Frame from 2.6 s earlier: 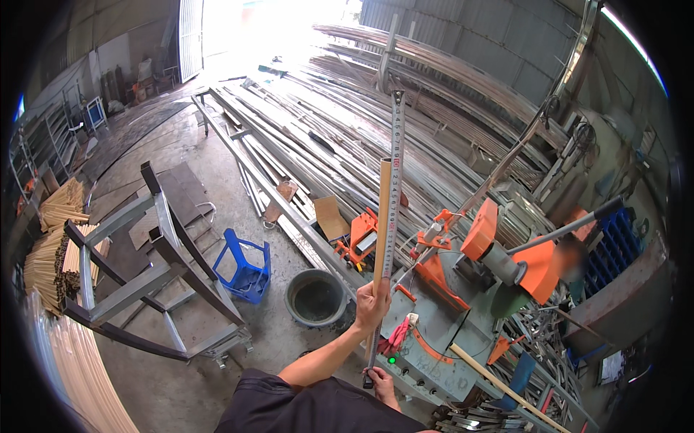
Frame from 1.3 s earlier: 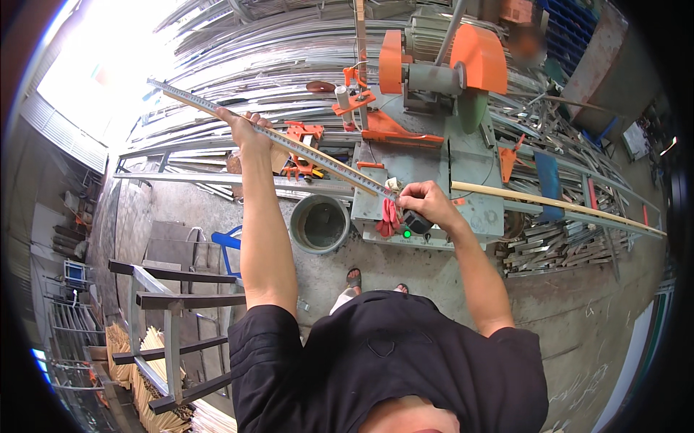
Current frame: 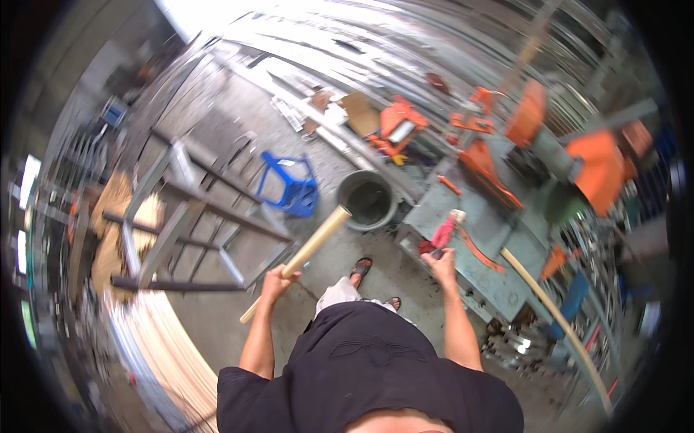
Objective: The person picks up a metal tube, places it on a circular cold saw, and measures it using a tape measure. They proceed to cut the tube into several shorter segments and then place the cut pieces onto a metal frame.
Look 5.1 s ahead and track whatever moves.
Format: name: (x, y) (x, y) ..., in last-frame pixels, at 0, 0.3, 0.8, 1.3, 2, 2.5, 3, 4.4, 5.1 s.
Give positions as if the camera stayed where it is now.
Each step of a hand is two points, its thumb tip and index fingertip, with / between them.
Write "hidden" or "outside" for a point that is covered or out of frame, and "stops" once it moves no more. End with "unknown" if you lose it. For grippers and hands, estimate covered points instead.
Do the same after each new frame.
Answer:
tape measure: (430, 251) (438, 213) stops
short gold metal tube: (295, 263) (270, 301) (253, 251) (268, 216) (231, 242) stops
long gold metal tube: (564, 323) (564, 323) (564, 323) (564, 323) (564, 323) (592, 318) (585, 292) (521, 173) (537, 173)
left hand: (300, 273)/(292, 275) (280, 311)/(276, 306) (256, 256)/(256, 252) (268, 224)/(267, 217) (443, 263)/(444, 259) (512, 270)/(514, 263) (522, 269)/(531, 255) (439, 157)/(449, 156) (438, 156)/(444, 151)
right hand: (425, 256)/(445, 249) (431, 215)/(442, 200) (424, 218)/(433, 205) (402, 334)/(409, 329) (423, 363)/(425, 363) (414, 374)/(415, 376) (415, 357)/(417, 359) (429, 323)/(431, 324) (444, 296)/(443, 299)

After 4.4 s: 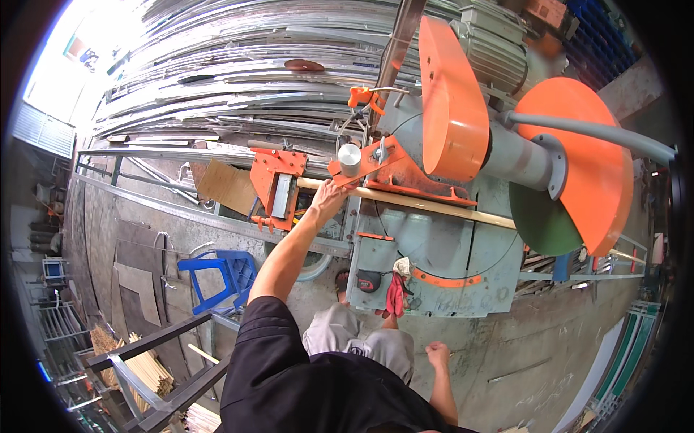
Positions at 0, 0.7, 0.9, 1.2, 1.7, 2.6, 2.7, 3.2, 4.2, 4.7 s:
long gold metal tube: (466, 213) (482, 216) (479, 214) (473, 210) (499, 222) (579, 283) stops
orange saw head with lever: (531, 160) (531, 160) (531, 160) (531, 160) (556, 174) (554, 286) (519, 277) (521, 262) (506, 253) (551, 202)
left hand: (340, 194)/(352, 184) (338, 193)/(343, 182) (337, 195)/(341, 184) (335, 194)/(337, 185) (330, 190)/(338, 178) (341, 320)/(334, 306) (329, 328)/(321, 315) (317, 334)/(309, 324) (319, 334)/(313, 327) (315, 273)/(316, 269)
right hand: (428, 348)/(431, 345) (429, 316)/(429, 317) (433, 317)/(433, 317) (438, 320)/(447, 324) unknown

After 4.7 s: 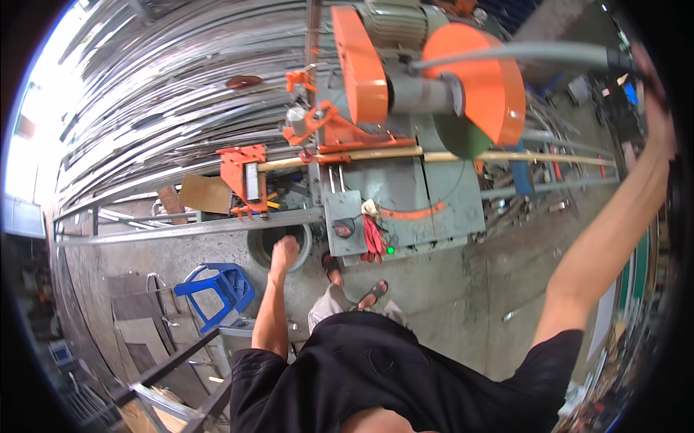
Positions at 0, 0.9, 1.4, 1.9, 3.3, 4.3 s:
long gold metal tube: (526, 157) (526, 157) (526, 157) (510, 158) (485, 187) (419, 122)
short gold metal tube: (342, 157) (342, 159) (339, 160) (333, 172) (217, 350) (217, 350)
left hand: (293, 246)/(293, 243) (288, 169)/(293, 161) (283, 174)/(287, 165) (292, 194)/(287, 187) (275, 356)/(275, 357) (312, 189)/(307, 182)

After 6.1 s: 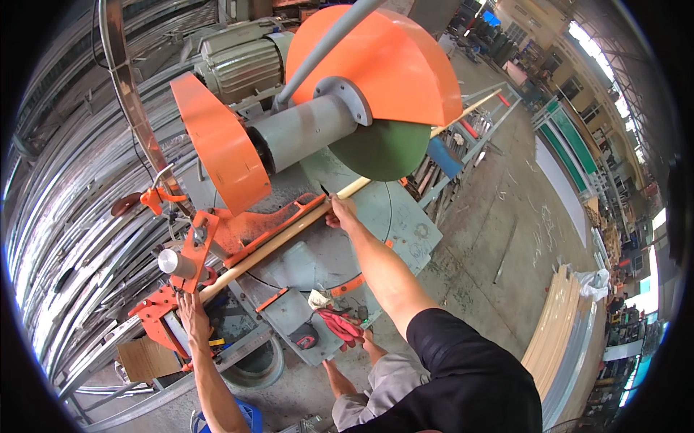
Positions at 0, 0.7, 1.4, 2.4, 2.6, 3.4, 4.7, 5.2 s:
long gold metal tube: (352, 188) (293, 230) (287, 195) (455, 278) (507, 312) (462, 146) (430, 148) (465, 143)
orange saw head with lever: (334, 111) (334, 111) (334, 111) (336, 116) (337, 136) (340, 190) (337, 201) (340, 133)
left hand: (199, 308)/(195, 293) (219, 292)/(217, 274) (214, 294)/(215, 281) (221, 317)/(202, 297) (225, 334)/(203, 314) (220, 303)/(206, 285) stops
right hand: (332, 194)/(330, 212) (330, 199)/(335, 218) (389, 309)/(390, 307) unknown

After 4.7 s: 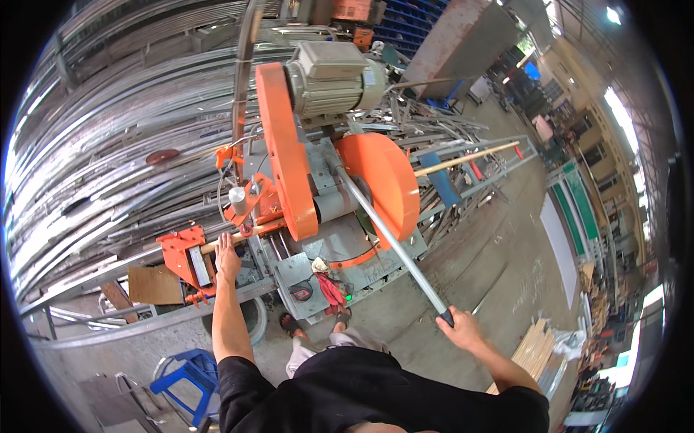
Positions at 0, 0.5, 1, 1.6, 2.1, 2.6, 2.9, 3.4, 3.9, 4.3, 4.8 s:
long gold metal tube: (423, 171) (449, 174) (449, 174) (449, 174) (445, 185) (440, 214) (425, 221) (409, 223) (376, 204) (351, 194) (326, 197)
short gold metal tube: hidden (295, 219) (293, 214) (302, 213) (311, 213) (285, 400) outside (245, 428) (237, 369) (237, 369) hidden
orange saw head with lever: (352, 197) (371, 148) (367, 136) stops
left hand: (233, 256)/(229, 234) (235, 253)/(231, 232) (227, 255)/(224, 235) (225, 263)/(221, 238) (244, 261)/(242, 250) outside outside (275, 418)/(273, 419) (265, 331)/(262, 329) (277, 238)/(274, 225) (247, 247)/(245, 240)
right hand: (438, 320)/(450, 321) (540, 99)/(564, 109) (571, 108)/(567, 104) (372, 287)/(376, 290) (394, 218)/(396, 223) (397, 207)/(396, 217) (397, 202)/(394, 211) (406, 198)/(405, 203) (365, 200)/(364, 208) (314, 216)/(317, 228) (374, 197)/(373, 207)

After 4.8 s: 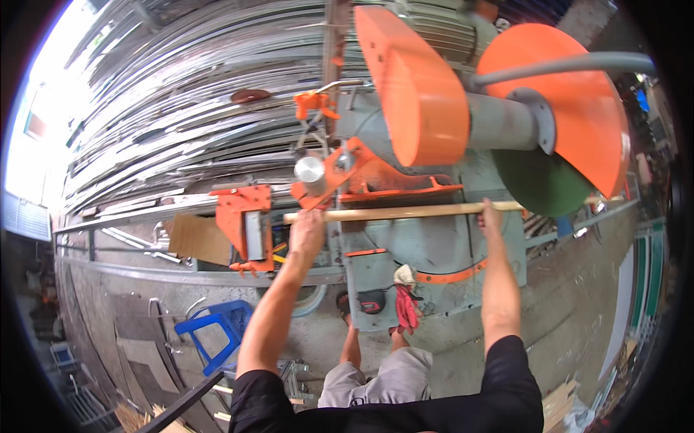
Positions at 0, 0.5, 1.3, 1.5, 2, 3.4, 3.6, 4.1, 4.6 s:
long gold metal tube: (455, 209) (447, 193) (417, 201) (435, 197) (481, 195) (426, 215) (454, 209) (586, 192) (580, 193)
orange saw head with lever: (518, 122) (518, 122) (518, 122) (518, 122) (518, 122) (515, 142) (491, 177) (489, 198) (485, 199)
left hand: (320, 224)/(319, 216) (288, 225)/(290, 211) (314, 219)/(317, 203) (312, 216)/(318, 206) (311, 218)/(313, 206) (314, 208)/(314, 206) (316, 212)/(315, 206) (308, 215)/(309, 207) (310, 215)/(311, 203)
right hand: (487, 198)/(482, 210) (467, 186)/(462, 199) (473, 184)/(468, 196) (471, 200)/(468, 213) (441, 318)/(448, 318) unknown

